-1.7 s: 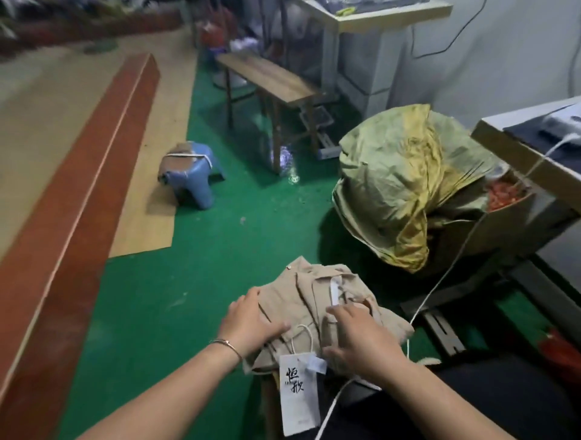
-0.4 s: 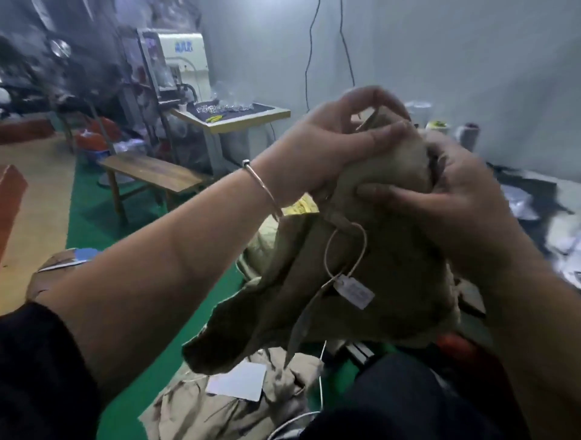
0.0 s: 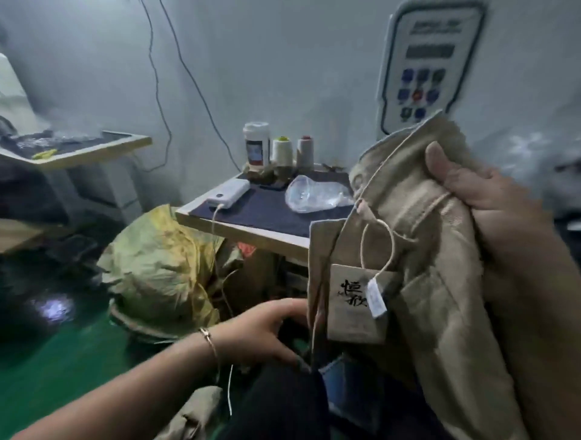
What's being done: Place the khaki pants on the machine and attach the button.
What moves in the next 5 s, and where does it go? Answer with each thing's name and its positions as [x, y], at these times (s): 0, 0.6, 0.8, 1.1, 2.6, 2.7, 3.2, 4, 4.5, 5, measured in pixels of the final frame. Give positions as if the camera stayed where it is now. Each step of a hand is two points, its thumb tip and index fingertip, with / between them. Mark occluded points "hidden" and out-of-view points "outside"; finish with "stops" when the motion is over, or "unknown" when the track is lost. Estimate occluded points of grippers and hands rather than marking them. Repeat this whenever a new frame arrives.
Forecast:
khaki pants: [418, 272] [437, 318] [407, 301] [434, 291] [365, 286] [340, 270] [301, 253] [298, 262] stops
left hand: [306, 364]/[330, 320] [396, 179]/[408, 216] [427, 233]/[433, 217] [472, 205]/[470, 227] [349, 213]/[355, 232] [338, 202]/[339, 223] [331, 195]/[305, 206] [328, 202]/[306, 217] stops
right hand: [423, 144]/[398, 154] outside [564, 328]/[541, 307] [539, 274]/[532, 248] [419, 227]/[423, 254] [421, 232]/[425, 253] [482, 229]/[470, 230] [472, 231]/[471, 232] [476, 230]/[476, 236] [460, 234]/[458, 231]

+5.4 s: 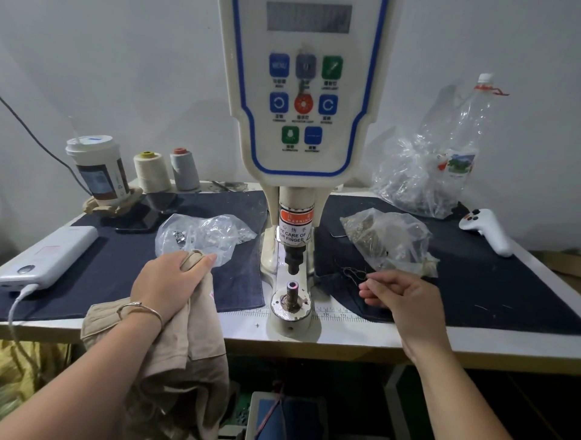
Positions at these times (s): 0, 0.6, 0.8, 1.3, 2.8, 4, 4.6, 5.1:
khaki pants: [177, 358] [177, 359] [177, 360] [177, 359] [162, 364] [154, 344] stops
small metal button cap: [366, 281] [364, 283] [362, 284] [301, 278] hidden hidden hidden hidden
left hand: [212, 250]/[186, 280] [211, 250]/[186, 279] [210, 250]/[183, 279] [211, 251]/[183, 279] [183, 262]/[152, 281] [167, 272]/[147, 287] stops
right hand: [368, 280]/[366, 275] [364, 284]/[363, 279] [362, 285]/[361, 281] [301, 281]/[300, 271] [254, 322]/[250, 315] [193, 235]/[197, 221] [193, 226]/[195, 221] [181, 219]/[184, 223]

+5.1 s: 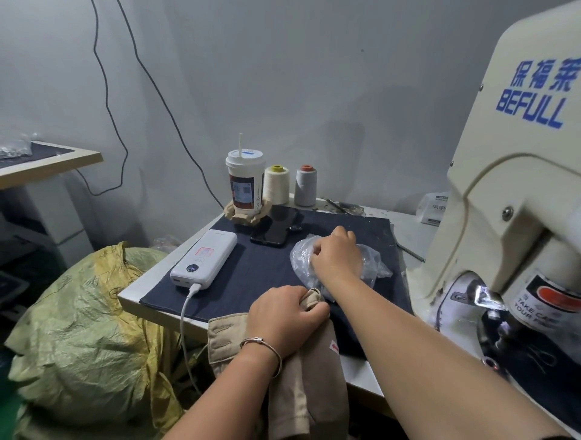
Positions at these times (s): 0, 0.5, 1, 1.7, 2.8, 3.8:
khaki pants: [304, 377] [298, 387] [317, 407] [335, 409] [330, 410] [325, 413]
small silver button back: hidden [338, 271] outside outside [558, 377] [498, 362]
left hand: [320, 302]/[296, 312] [320, 299]/[296, 313] [353, 315]/[333, 325] [370, 321]/[362, 330] [366, 318]/[351, 330] [361, 316]/[339, 327]
right hand: [319, 242]/[317, 245] [343, 271]/[342, 275] outside outside [559, 377]/[554, 376] [493, 362]/[510, 366]

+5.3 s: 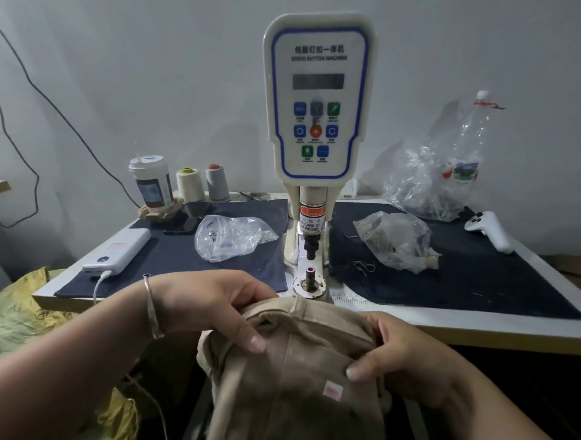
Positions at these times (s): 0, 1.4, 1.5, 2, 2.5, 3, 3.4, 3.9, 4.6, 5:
khaki pants: [295, 377] [321, 324] [320, 324] [320, 328] [319, 329] [321, 330] [322, 331] [321, 329] [323, 328] [297, 340]
small metal button cap: hidden hidden hidden hidden hidden hidden hidden hidden [310, 269] [289, 286]
left hand: [258, 348]/[282, 336] [291, 257]/[271, 274] [290, 258]/[272, 275] [289, 262]/[289, 258] [289, 266]/[287, 266] [288, 267]/[288, 268] [288, 266]/[287, 268] [288, 266]/[288, 268] [287, 258]/[287, 259] [278, 274]/[255, 284]
right hand: [346, 384]/[303, 341] [337, 247]/[360, 269] [337, 248]/[359, 271] [342, 252]/[354, 265] [345, 254]/[354, 264] [346, 253]/[354, 262] [348, 253]/[355, 261] [347, 254]/[355, 263] [347, 243]/[356, 254] [318, 291]/[330, 304]

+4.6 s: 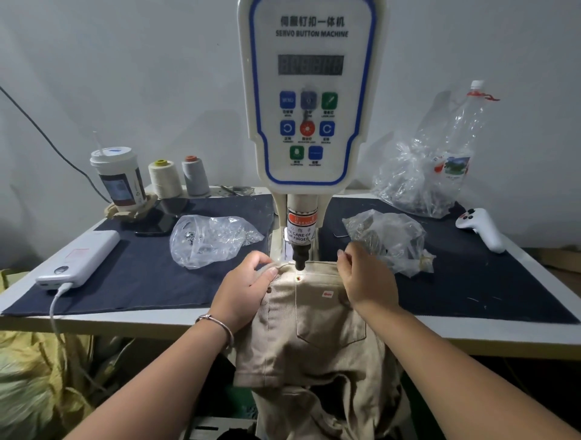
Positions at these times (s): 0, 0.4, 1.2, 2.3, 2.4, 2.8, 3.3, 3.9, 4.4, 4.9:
khaki pants: [313, 343] [285, 364] [319, 416] [212, 348] [212, 348] [210, 350] [210, 350] [210, 358] stops
small metal button cap: [299, 278] [275, 302] hidden hidden hidden hidden hidden hidden hidden hidden
small metal button cap: hidden hidden hidden hidden hidden hidden [394, 240] [301, 272] [302, 270] [300, 265]
left hand: [273, 266]/[273, 267] [263, 286]/[237, 299] [287, 380]/[289, 377] [237, 280]/[231, 290] [237, 281]/[230, 291] [235, 281]/[227, 292] stops
right hand: [339, 248]/[348, 260] [309, 308]/[322, 323] [312, 343]/[305, 316] [382, 252]/[381, 248] [384, 256]/[383, 252] [383, 253]/[384, 250] [394, 240]/[392, 242] [296, 276]/[302, 277] [296, 273]/[297, 276] [295, 281]/[295, 270]

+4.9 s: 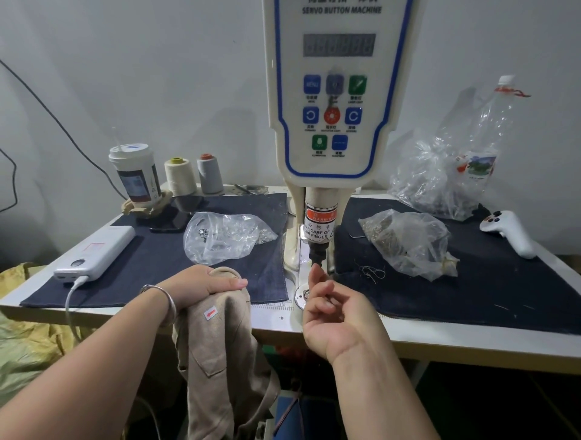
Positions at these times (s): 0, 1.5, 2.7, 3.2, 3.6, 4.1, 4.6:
small silver button back: hidden hidden hidden hidden hidden [331, 275] [315, 273]
left hand: [248, 281]/[237, 292] [242, 280]/[236, 288] [244, 279]/[233, 289] [244, 279]/[232, 288] [217, 284]/[223, 281] [246, 280]/[240, 292] [247, 279]/[238, 291]
right hand: [311, 281]/[312, 269] [219, 239]/[221, 225] [206, 237]/[199, 241] [207, 234]/[199, 237] [174, 266]/[177, 263] [333, 278]/[336, 279] [317, 277]/[322, 276]

